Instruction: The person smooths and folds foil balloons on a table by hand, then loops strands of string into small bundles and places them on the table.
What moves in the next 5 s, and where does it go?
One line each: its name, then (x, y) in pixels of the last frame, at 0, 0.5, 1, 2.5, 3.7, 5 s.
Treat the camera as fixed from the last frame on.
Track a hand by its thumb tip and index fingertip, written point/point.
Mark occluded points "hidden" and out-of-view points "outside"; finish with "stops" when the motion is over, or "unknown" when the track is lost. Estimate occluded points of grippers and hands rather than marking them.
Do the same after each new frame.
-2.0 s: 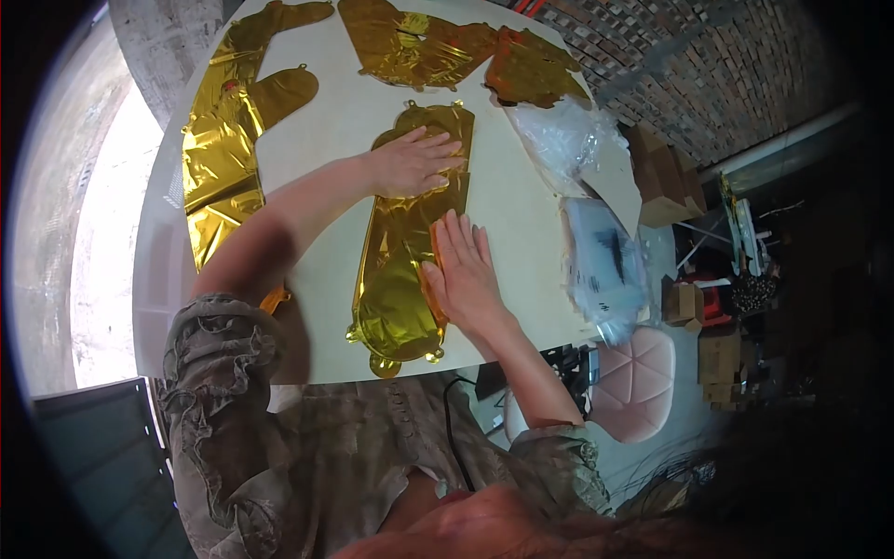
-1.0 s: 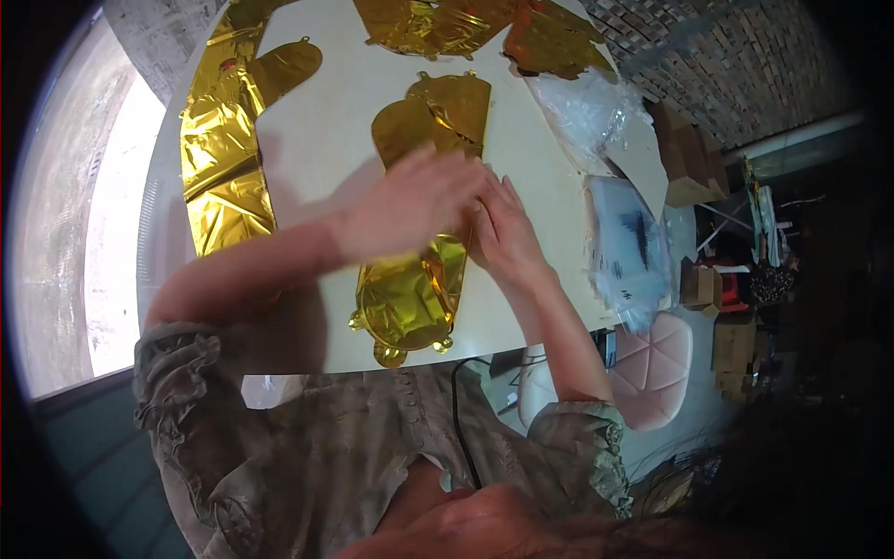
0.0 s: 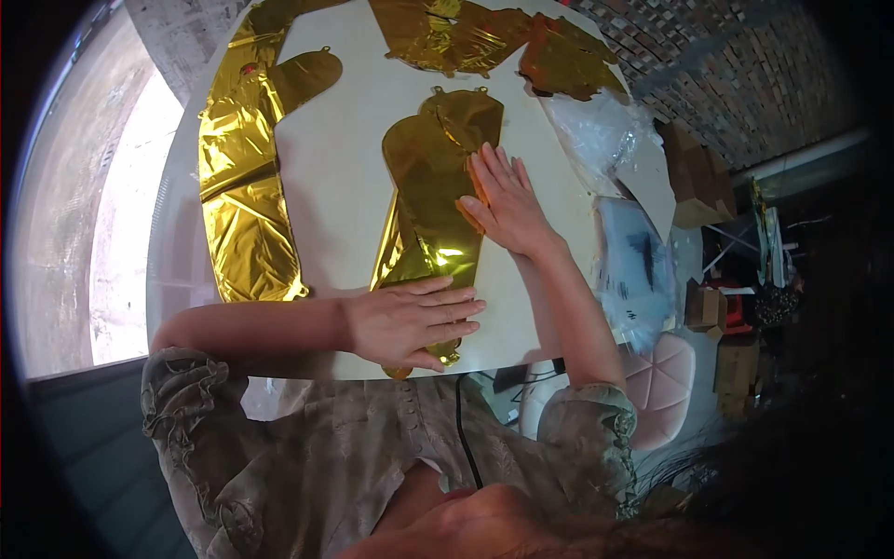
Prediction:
folded gold foil balloon: (433, 226) (434, 243) (427, 242) (407, 221) (389, 243) (389, 243)
bunch of long white strings: hidden hidden hidden (391, 382) (422, 375) (420, 379)
left hand: (439, 368)/(475, 321) (421, 234)/(438, 189) (363, 435)/(375, 424) (363, 403)/(366, 386) (415, 375)/(411, 369) (417, 371)/(412, 369)
right hand: (465, 201)/(480, 156) (469, 198)/(480, 156) (493, 384)/(488, 378) (435, 221)/(468, 164) (435, 370)/(434, 365) (433, 372)/(431, 371)

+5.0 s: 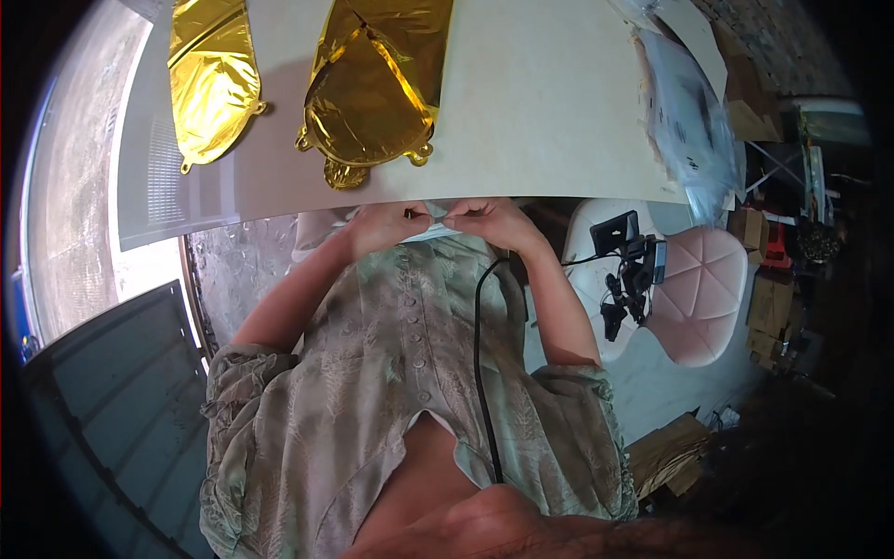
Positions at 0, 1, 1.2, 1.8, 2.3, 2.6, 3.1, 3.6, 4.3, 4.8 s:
bunch of long white strings: (430, 232) (422, 231) (424, 227) (397, 300) stops
white string strand: hidden (434, 213) (425, 217) (523, 199) (454, 120) (409, 269) (404, 103) (421, 164) (416, 138) (429, 166)
left hand: (427, 224)/(421, 223) (418, 206)/(418, 201) (400, 231)/(395, 231) (633, 160)/(601, 141) (486, 7)/outside (488, 266)/(541, 205) (352, 147)/(371, 113) (382, 259)/(414, 217) (389, 191)/(414, 163) (427, 225)/(441, 204)
right hand: (448, 223)/(446, 223) (457, 224)/(465, 220) (455, 227)/(456, 220) (563, 153)/(485, 171) (428, 254)/(417, 232) (468, 178)/(459, 161) (583, 147)/(534, 129) (628, 143)/(577, 157) (431, 268)/(420, 257) (446, 248)/(438, 242)

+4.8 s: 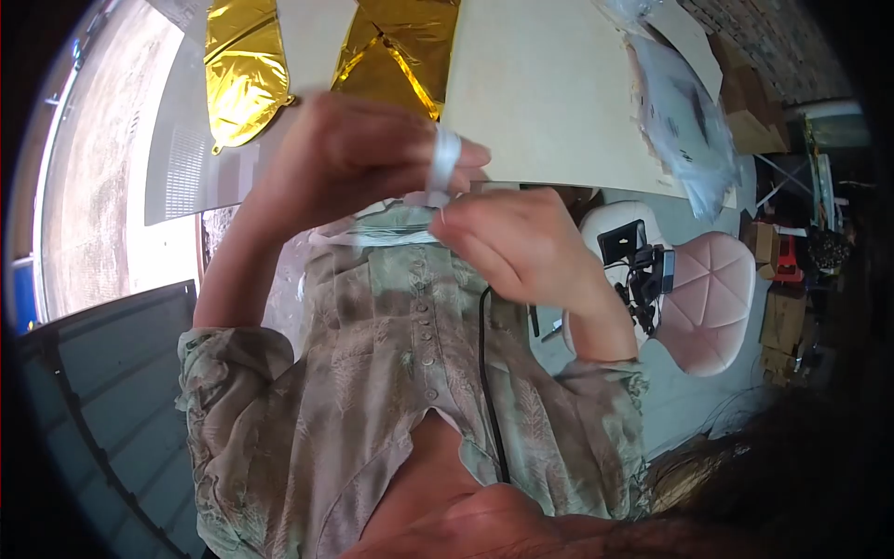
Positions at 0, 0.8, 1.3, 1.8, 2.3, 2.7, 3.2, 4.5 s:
white string strand: (444, 161) (466, 200) (442, 144) (483, 187) (525, 128) (526, 15) stops
left hand: (442, 199)/(453, 184) (440, 202)/(469, 195) (425, 156)/(471, 132) (457, 204)/(476, 194) (417, 222)/(431, 196) (390, 237)/(387, 237) (391, 221)/(389, 219) (397, 232)/(394, 227)
right hand: (458, 230)/(452, 226) (513, 179)/(499, 155) (458, 215)/(449, 206) (513, 193)/(490, 154) (537, 116)/(529, 98) (471, 248)/(461, 236) (424, 227)/(424, 222) (421, 226)/(420, 225)

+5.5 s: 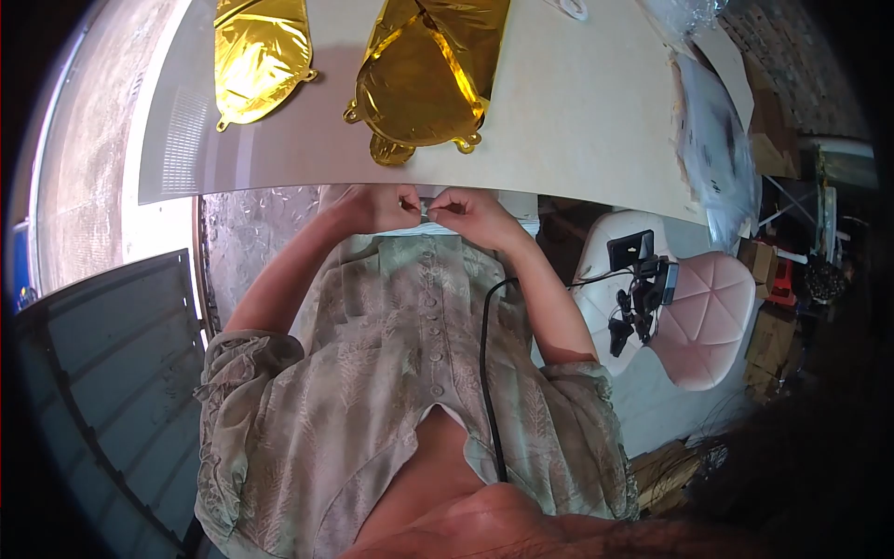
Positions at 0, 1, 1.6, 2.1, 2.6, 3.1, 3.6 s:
white string strand: hidden (432, 210) (429, 212) (427, 211) (434, 204) (460, 205) (557, 221)
left hand: (409, 217)/(409, 213) (422, 223)/(420, 216) (419, 221)/(419, 216) (417, 223)/(417, 219) (413, 230)/(411, 207) (439, 236)/(445, 244) (529, 84)/(519, 65)
right hand: (433, 214)/(430, 212) (435, 210)/(431, 211) (433, 210)/(428, 213) (436, 215)/(434, 214) (447, 210)/(444, 205) (475, 221)/(464, 208) (635, 155)/(576, 170)

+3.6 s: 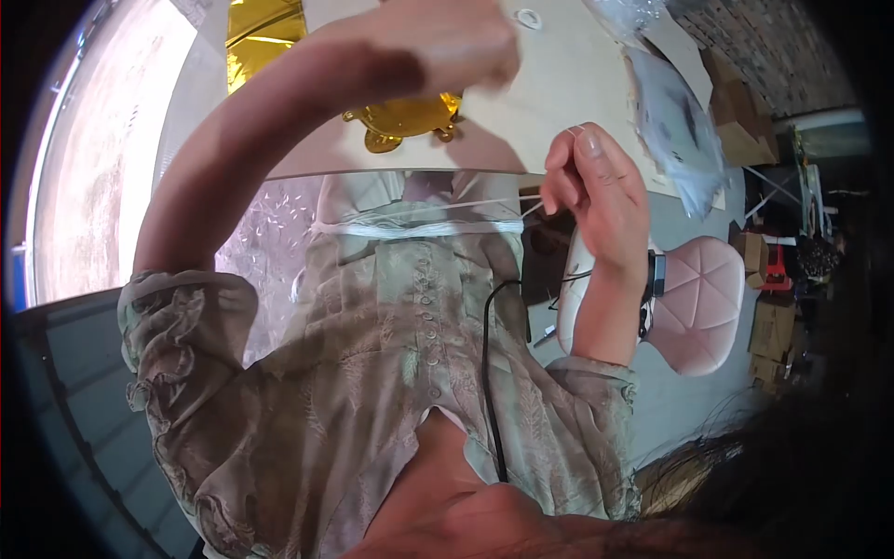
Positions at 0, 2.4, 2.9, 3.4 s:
white string strand: (531, 204) (648, 97) (650, 52) (636, 42)
left hand: (493, 88)/(484, 74) (651, 63)/(637, 68) (663, 46)/(661, 48) (680, 49)/(693, 66)
right hand: (590, 132)/(541, 154) (738, 90)/(695, 76) (625, 128)/(606, 115) (618, 110)/(599, 96)

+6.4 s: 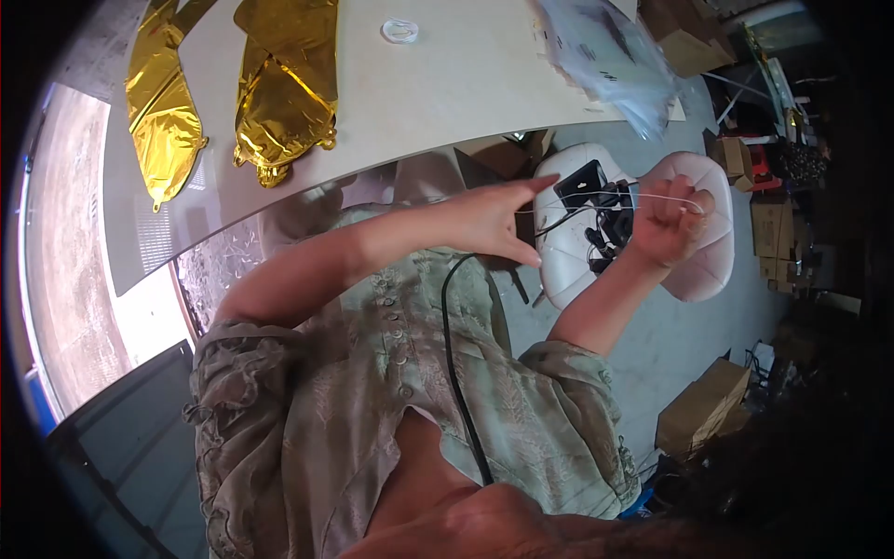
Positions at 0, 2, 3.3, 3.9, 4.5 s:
white string strand: (629, 196) hidden (410, 160) (389, 145) (389, 224)

